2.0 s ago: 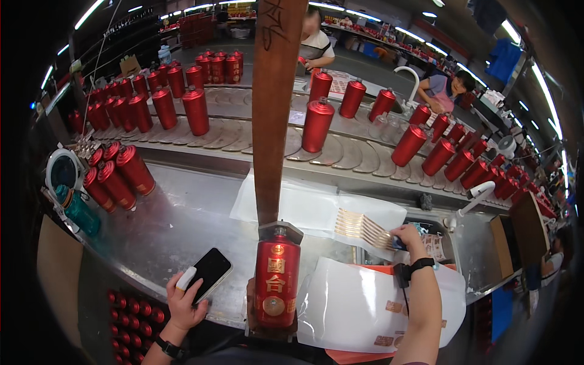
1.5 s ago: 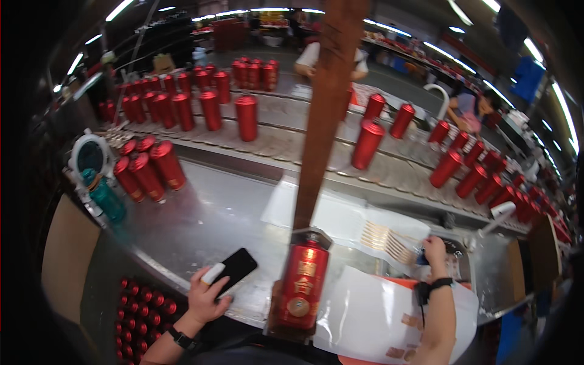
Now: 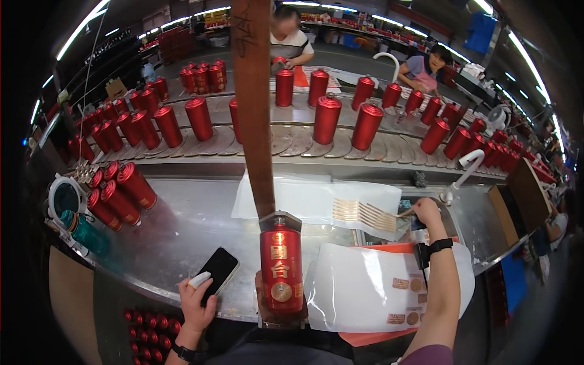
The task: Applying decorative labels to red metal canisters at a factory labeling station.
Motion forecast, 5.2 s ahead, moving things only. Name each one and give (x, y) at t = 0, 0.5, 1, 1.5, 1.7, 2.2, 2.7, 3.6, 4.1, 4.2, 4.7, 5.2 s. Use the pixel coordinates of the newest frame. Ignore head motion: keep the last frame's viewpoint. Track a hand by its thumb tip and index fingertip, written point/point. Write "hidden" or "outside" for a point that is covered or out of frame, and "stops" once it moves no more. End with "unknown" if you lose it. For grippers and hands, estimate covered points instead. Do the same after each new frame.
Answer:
thin gold label strip: (394, 217) (377, 249) (326, 323) (327, 320) (321, 317) (291, 334) (283, 331) (278, 320) (283, 317) (284, 315) (278, 314) (279, 312)
small blue scraper: (403, 246) (361, 309) (380, 351) (393, 336) (386, 332) hidden hidden hidden (320, 345) stops
left hand: (214, 298)/(211, 283) (260, 302)/(269, 264) (309, 335)/(329, 306) (271, 329)/(274, 323) (267, 326)/(269, 321) (286, 342)/(287, 334) (271, 334)/(273, 329) (265, 323)/(264, 321) (264, 319)/(264, 317) (264, 317)/(264, 316) (258, 315)/(258, 315) (257, 314)/(257, 315)
right hand: (413, 208)/(415, 208) (333, 281)/(339, 273) (354, 329)/(350, 323) (380, 312)/(374, 312) (372, 308)/(367, 307) (292, 338)/(281, 315) (293, 335)/(292, 331) (289, 322)/(296, 320) (298, 318)/(300, 318) (299, 315)/(302, 316) stops

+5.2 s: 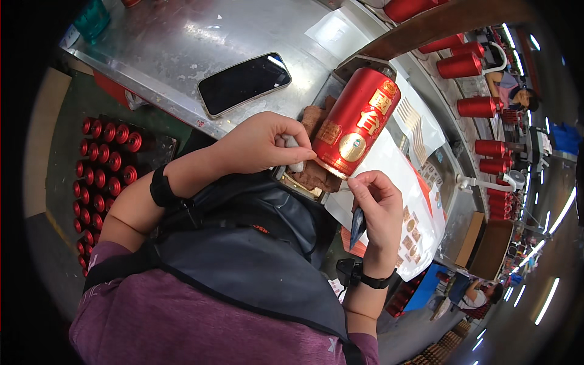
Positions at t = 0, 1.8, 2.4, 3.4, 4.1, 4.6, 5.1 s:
red canister with gold characters: (358, 122) (358, 122) (358, 122) (358, 122) (345, 114) (338, 110) (337, 105)
thin gold label strip: (332, 169) (325, 162) (323, 160) (320, 161) (321, 158) (323, 158) (328, 154)
small blue scraper: (357, 225) (345, 214) (344, 212) (344, 213) (346, 210) (338, 203) (337, 199)
left hand: (307, 158)/(303, 159) (301, 151)/(299, 152) (302, 151)/(299, 152) (300, 151)/(290, 148) (304, 156)/(316, 106) (308, 166)/(316, 99) (312, 155)/(310, 85)
right hand: (350, 182)/(352, 183) (341, 170)/(345, 175) (338, 169)/(343, 174) (339, 170)/(343, 175) (340, 170)/(343, 173) (333, 165)/(333, 167) (330, 164)/(331, 164)

